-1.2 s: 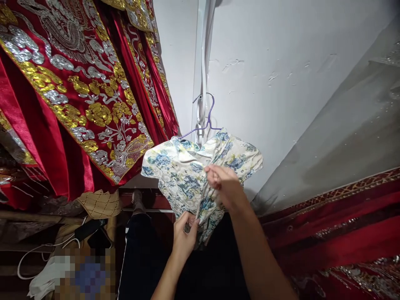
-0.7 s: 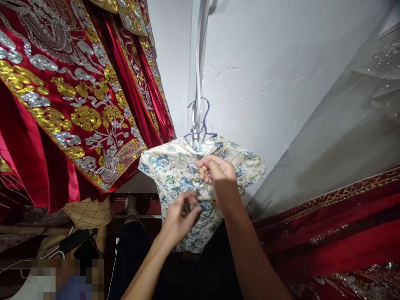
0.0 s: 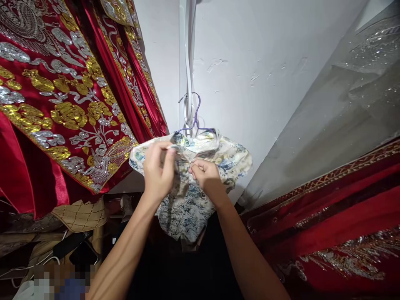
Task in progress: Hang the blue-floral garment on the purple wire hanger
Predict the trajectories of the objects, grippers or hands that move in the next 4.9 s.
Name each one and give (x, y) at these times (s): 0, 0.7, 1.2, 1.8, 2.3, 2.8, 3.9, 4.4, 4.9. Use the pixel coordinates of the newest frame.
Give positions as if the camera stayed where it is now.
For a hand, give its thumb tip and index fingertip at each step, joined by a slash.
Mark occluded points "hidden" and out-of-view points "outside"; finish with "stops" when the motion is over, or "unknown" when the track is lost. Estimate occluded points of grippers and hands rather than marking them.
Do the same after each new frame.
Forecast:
blue-floral garment: (188, 183) (189, 199) (191, 210) (195, 236) (175, 208) (178, 204) (204, 191) (201, 187) (225, 181)
purple wire hanger: (194, 129) (194, 129) (194, 129) (194, 129) (194, 129) (204, 139) (191, 129) (193, 130) (212, 115)
left hand: (174, 150)/(175, 149) (152, 195)/(151, 196) (216, 227)/(220, 236) (184, 182)/(198, 194) (153, 198)/(148, 207) (145, 181)/(142, 189) (151, 136)/(145, 141) (162, 146)/(162, 151) (174, 124)/(184, 123)
right hand: (192, 167)/(192, 176) (214, 197)/(217, 212) (207, 193)/(198, 203) (185, 218)/(187, 222) (199, 156)/(196, 144) (209, 169)/(202, 167) (236, 138)/(220, 154) unknown

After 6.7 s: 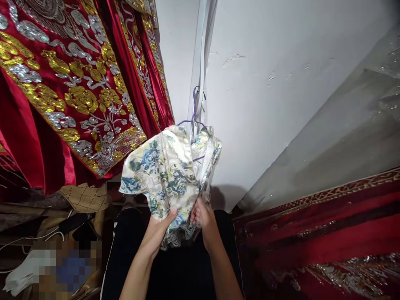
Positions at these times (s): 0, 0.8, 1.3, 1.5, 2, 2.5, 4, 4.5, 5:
blue-floral garment: (175, 182) (177, 182) (187, 178) (190, 178) (188, 178) (189, 176) (187, 172) (195, 184) (196, 212)
left hand: (177, 207)/(171, 194) (162, 204)/(153, 197) (192, 208)/(196, 205) (192, 205)/(194, 207) (185, 205)/(188, 207) (187, 206)/(191, 208) (168, 122)/(172, 125) (149, 181)/(149, 184) (203, 202)/(207, 201)
right hand: (199, 196)/(193, 210) (193, 210)/(198, 223) (197, 207)/(200, 223) (195, 207)/(195, 223) (188, 203)/(192, 217) (190, 201)/(195, 214) (198, 153)/(196, 162) (215, 189)/(211, 199) (198, 196)/(179, 193)

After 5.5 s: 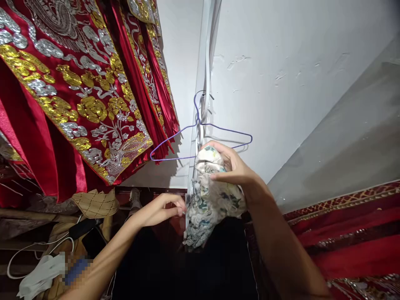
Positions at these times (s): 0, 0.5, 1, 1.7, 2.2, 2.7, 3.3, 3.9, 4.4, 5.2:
blue-floral garment: (211, 196) (198, 187) (195, 194) (189, 198) (214, 190) (207, 182) (210, 174) (145, 241) (190, 177) (189, 186)
purple wire hanger: (200, 137) (200, 137) (200, 137) (206, 139) (200, 127) (197, 126) (193, 116) (152, 159) (222, 114) (210, 127)
left hand: (186, 207)/(186, 209) (186, 187)/(178, 191) unknown
right hand: (209, 180)/(201, 160) (202, 152)/(195, 146) (219, 161)/(216, 162) (207, 170)/(206, 172) (262, 152)/(261, 147) (235, 149)/(224, 149) (283, 128)/(258, 118) (186, 189)/(195, 154) (231, 155)/(247, 126) (199, 208)/(203, 224)

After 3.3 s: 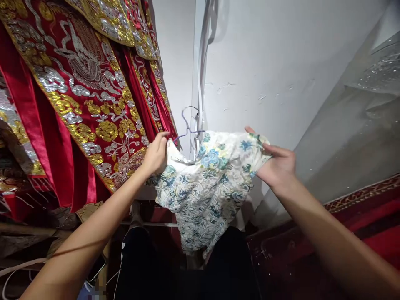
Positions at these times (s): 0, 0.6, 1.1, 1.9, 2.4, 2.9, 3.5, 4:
blue-floral garment: (206, 183) (149, 245) (189, 187) (188, 196) (190, 192) (198, 189) (198, 192) (203, 195)
purple wire hanger: (189, 133) (155, 171) (212, 132) (202, 144) stops
left hand: (167, 140)/(172, 135) (168, 145)/(193, 153) (152, 181)/(168, 181) (167, 221)/(176, 218) (180, 230)/(174, 218) (195, 229)/(197, 224) (200, 230)/(200, 237) (207, 169)/(211, 166)
right hand: (265, 142)/(245, 133) (185, 198)/(193, 165) (225, 165)/(236, 140) (198, 217)/(202, 233) (199, 221)/(199, 240) (195, 224)/(193, 240) (215, 155)/(214, 162) (210, 170)/(206, 181)

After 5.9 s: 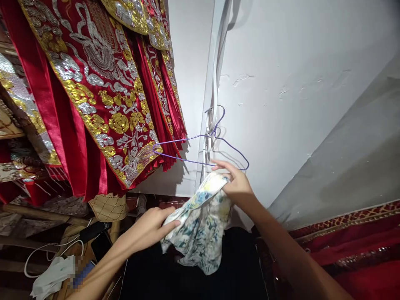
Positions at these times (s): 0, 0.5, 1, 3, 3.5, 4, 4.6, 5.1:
blue-floral garment: (200, 221) (197, 215) (204, 208) (234, 202) (156, 235) (200, 188) (203, 189) (206, 195)
purple wire hanger: (205, 147) (205, 147) (227, 152) (231, 131) (174, 172) (211, 122) (202, 128) (210, 142)
left hand: (181, 223)/(173, 230) (177, 209)/(177, 215) (167, 187)/(164, 191) (200, 142)/(198, 138) (203, 134)/(214, 153) (159, 169)/(173, 169) (192, 206)/(182, 193) (194, 216)/(188, 205)
right hand: (219, 183)/(213, 163) (229, 173)/(225, 155) (244, 183)/(233, 176) unknown

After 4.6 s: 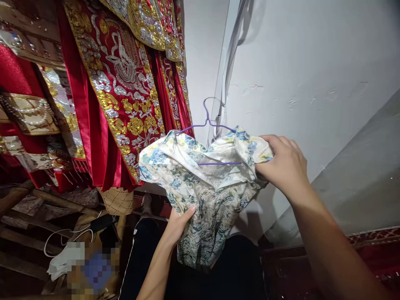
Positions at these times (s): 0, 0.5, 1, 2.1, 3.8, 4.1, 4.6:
blue-floral garment: (206, 190) (210, 197) (195, 197) (210, 189) (216, 238) (213, 229) (204, 209)
purple wire hanger: (209, 133) (216, 147) (213, 147) (211, 152) stops
left hand: (195, 205)/(187, 193) (196, 216)/(191, 205) (191, 222)/(188, 210) (204, 223)/(203, 227) (221, 223)/(224, 219) (203, 221)/(204, 219) (197, 202)/(199, 188)
right hand: (256, 155)/(257, 141) (260, 177)/(269, 159) (209, 219)/(208, 233) (218, 152)/(215, 159) (226, 206)/(205, 208) (213, 203)/(211, 204) (209, 179)/(205, 179)

